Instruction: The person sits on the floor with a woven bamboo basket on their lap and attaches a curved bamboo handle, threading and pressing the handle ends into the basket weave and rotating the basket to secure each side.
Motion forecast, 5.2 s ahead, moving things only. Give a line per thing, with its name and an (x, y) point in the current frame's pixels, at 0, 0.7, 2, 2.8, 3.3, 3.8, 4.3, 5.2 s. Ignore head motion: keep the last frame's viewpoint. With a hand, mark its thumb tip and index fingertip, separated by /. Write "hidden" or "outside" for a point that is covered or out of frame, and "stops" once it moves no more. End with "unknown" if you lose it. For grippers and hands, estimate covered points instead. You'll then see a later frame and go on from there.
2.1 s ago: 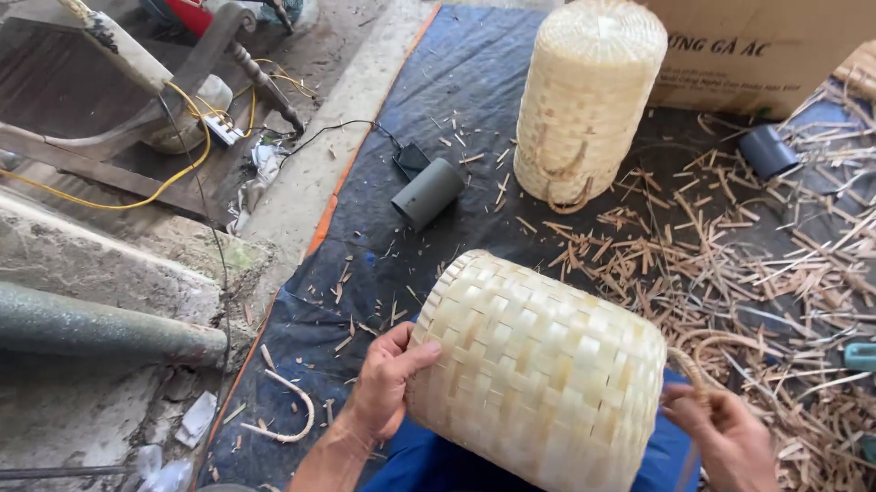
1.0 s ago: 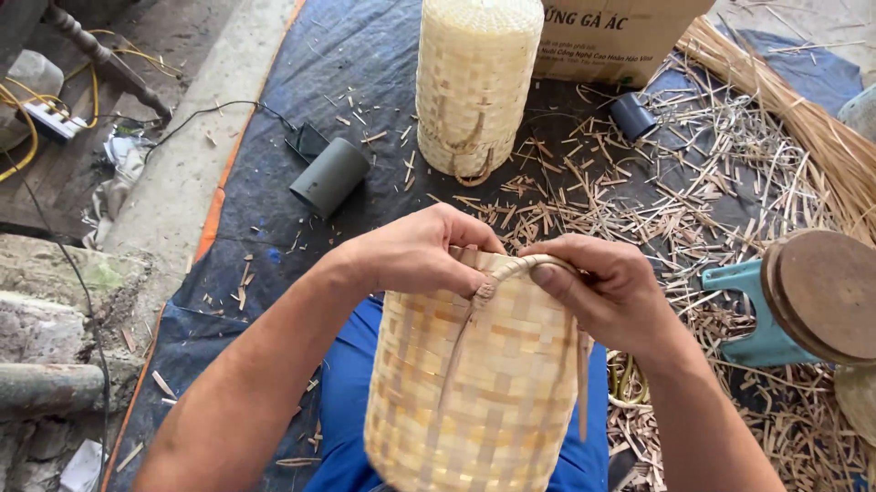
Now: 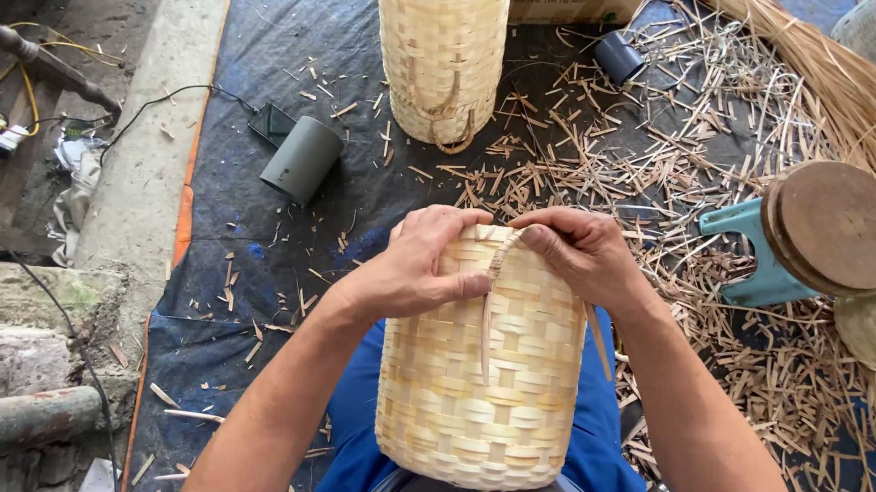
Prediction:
woven bamboo basket: (480, 358) (501, 353) (513, 347) (510, 355) (508, 352) (506, 352) (505, 347) (490, 369)
curved bamboo handle: (534, 238) (569, 210) (624, 193) (592, 242) (591, 235) (591, 236) (576, 240) (530, 242)
left hand: (488, 293)/(487, 224) (488, 346)/(489, 326) (508, 345)/(508, 310) (504, 353)/(503, 311) (507, 389)/(492, 358) (506, 389)/(493, 348) (504, 387)/(490, 347) (508, 251)/(502, 212)
right hand: (527, 231)/(515, 229) (582, 200)/(562, 208) (616, 192)/(609, 189) (582, 232)/(579, 229) (578, 229)/(574, 221) (573, 227)/(570, 225) (557, 245)/(549, 242) (527, 249)/(521, 240)

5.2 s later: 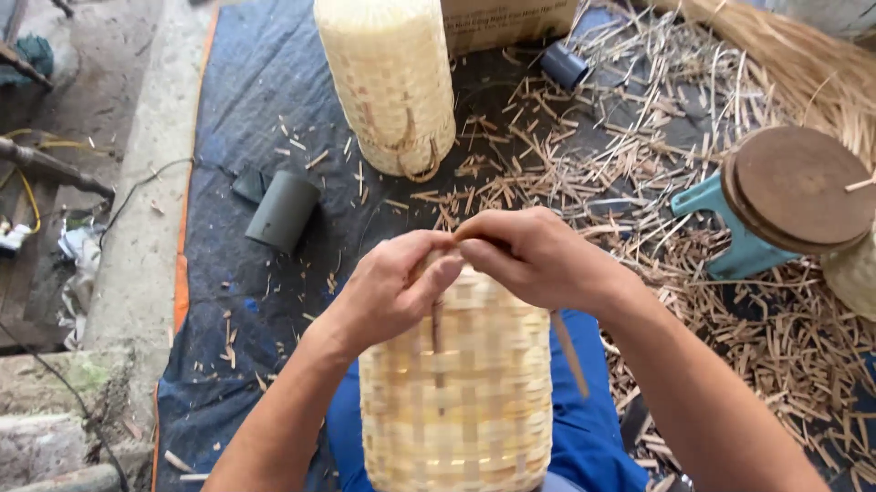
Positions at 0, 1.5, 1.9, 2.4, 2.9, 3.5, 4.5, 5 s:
woven bamboo basket: (456, 380) (434, 372) (438, 370) (440, 367) (448, 369) (450, 372) (476, 365) (483, 364)
curved bamboo handle: (472, 250) (406, 254) (394, 266) (415, 268) (435, 265) (444, 262) (373, 424) (365, 392)
left hand: (449, 263)/(441, 227) (369, 241)/(417, 240) (356, 256)/(410, 246) (386, 257)/(418, 229) (414, 249)/(430, 231) (436, 243)/(448, 245) (357, 407)/(345, 349) (436, 454)/(379, 362)
right hand: (471, 257)/(467, 249) (421, 264)/(434, 263) (408, 267)/(425, 259) (431, 284)/(442, 276) (451, 284)/(461, 280) (441, 274)/(458, 271) (457, 294)/(448, 267) (457, 270)/(450, 272)

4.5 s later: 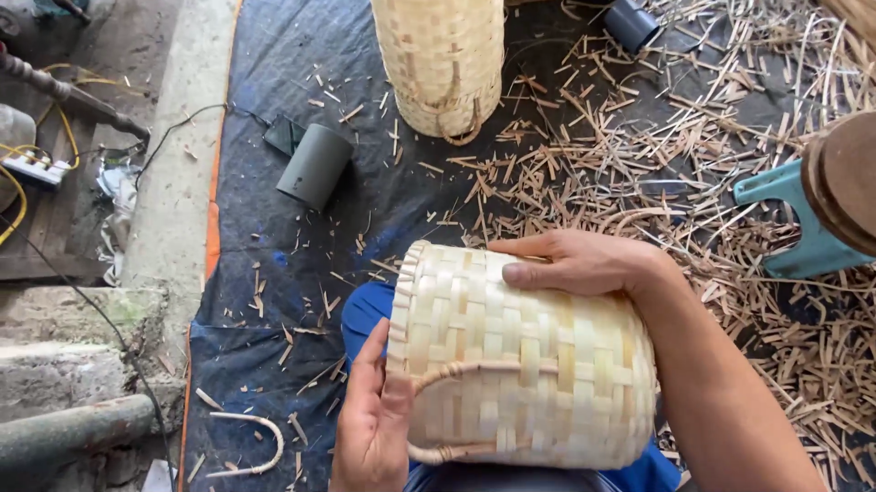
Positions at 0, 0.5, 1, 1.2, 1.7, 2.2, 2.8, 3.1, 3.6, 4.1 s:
curved bamboo handle: (411, 403) (408, 371) (410, 364) (407, 367) (405, 361) (416, 376) (406, 397) (408, 390) stops
left hand: (398, 385)/(385, 324) (474, 441)/(426, 342) (470, 432)/(438, 382) (468, 427)/(438, 380) (469, 417)/(440, 389) (483, 439)/(439, 396) (446, 403)/(380, 344) (437, 380)/(407, 336) (442, 351)/(443, 333) (431, 354)/(436, 334)
right hand: (506, 279)/(494, 250) (504, 255)/(492, 255) (505, 260)/(491, 264) (505, 262)/(494, 261) (501, 264)/(490, 263) (504, 263)/(492, 262) (502, 277)/(483, 268) (503, 277)/(489, 263) stops

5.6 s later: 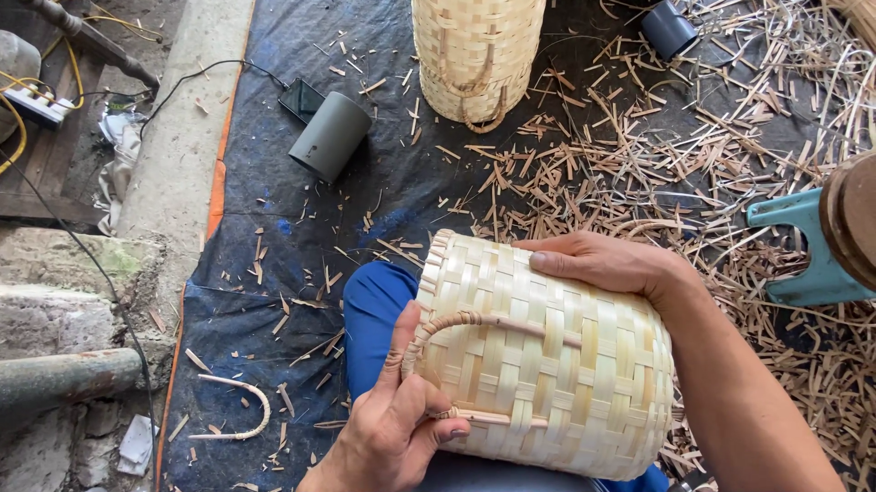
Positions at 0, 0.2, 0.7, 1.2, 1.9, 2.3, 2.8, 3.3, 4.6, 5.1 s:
woven bamboo basket: (541, 355) (545, 357) (519, 346) (538, 360) (533, 354) (534, 351) (535, 354) (541, 340) (462, 330) (468, 332)
curved bamboo handle: (415, 358) (418, 358) (401, 379) (422, 372) (430, 362) (408, 359) (409, 359) (418, 338) (426, 288) (437, 264)
left hand: (465, 423)/(436, 405) (469, 429)/(443, 392) (396, 392)/(403, 318) (466, 349)/(446, 301) (463, 334)/(454, 302) (440, 389)/(418, 336) (443, 392)/(421, 338) (418, 393)/(401, 316) (419, 291)/(418, 227) (431, 271)/(437, 266)
right hand: (529, 263)/(509, 252) (533, 264)/(510, 250) (518, 264)/(502, 257) (527, 273)/(508, 256) (529, 266)/(511, 247) (539, 264)/(517, 245) (539, 265)/(517, 245) (539, 246)/(518, 240) (560, 309)/(546, 281) (561, 303)/(547, 274)

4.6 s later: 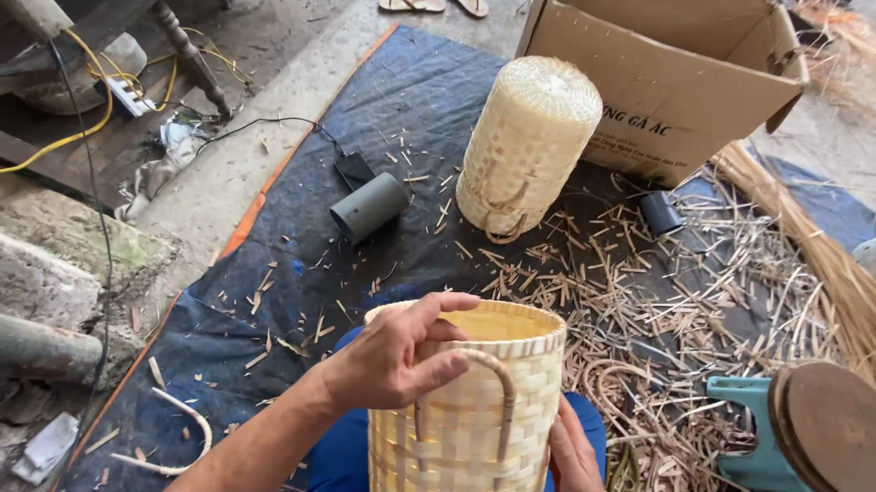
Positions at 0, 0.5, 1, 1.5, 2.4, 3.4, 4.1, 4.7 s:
woven bamboo basket: (465, 410) (471, 414) (523, 419) (500, 405) (519, 428) (511, 441) (510, 451) (505, 438)
curved bamboo handle: (465, 359) (471, 341) (482, 355) (468, 303) (554, 317) (560, 335) (579, 357) (511, 332)
left hand: (461, 360)/(470, 304) (466, 345)/(470, 342) (462, 360)/(474, 315) (456, 299)/(460, 267) outside/(523, 456) (503, 373)/(501, 308) (517, 399)/(520, 312) (474, 396)/(446, 332)
right hand: (552, 418)/(542, 387) (557, 413)/(545, 380) (586, 386)/(566, 352) (559, 352)/(562, 307) (559, 326)/(571, 344) (572, 351)/(573, 366) (559, 358)/(544, 350) (625, 371)/(607, 327)

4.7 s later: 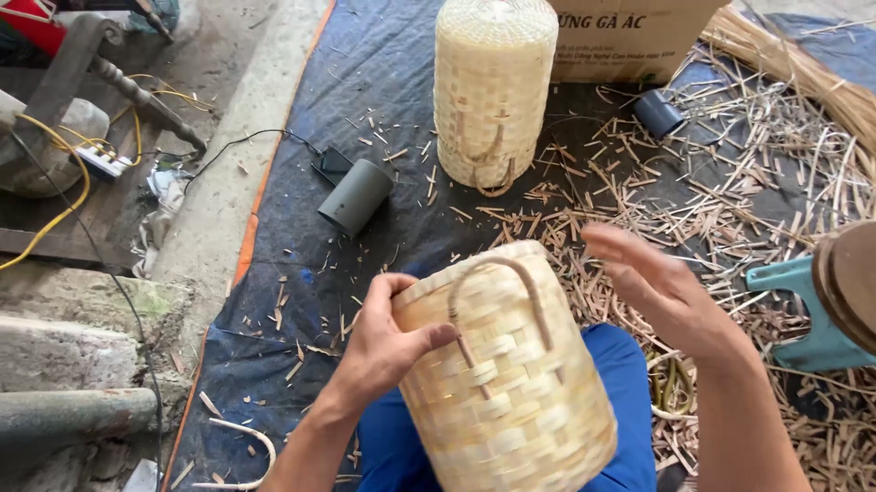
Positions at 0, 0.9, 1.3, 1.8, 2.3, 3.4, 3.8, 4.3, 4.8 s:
woven bamboo basket: (504, 369) (512, 356) (513, 353) (511, 367) (508, 357) (500, 357) (483, 343) (495, 368) (511, 379)
curved bamboo handle: (486, 267) (417, 322) (416, 328) (405, 363) (405, 374) (400, 370) (411, 268) (490, 250) (467, 260)
left hand: (461, 338)/(424, 285) (444, 387)/(436, 348) (445, 395)/(433, 366) (439, 355)/(435, 314) (426, 357)/(442, 335) (388, 355)/(395, 306) (409, 299)/(412, 252) (479, 263)/(485, 237) (432, 256)/(483, 262)
right hand: (605, 272)/(583, 233) (524, 324)/(498, 272) (523, 333)/(496, 274) (503, 373)/(484, 290) (489, 364)/(484, 288) (546, 285)/(510, 279) (485, 301)/(480, 241) (509, 258)/(513, 240) (468, 262)/(494, 254)

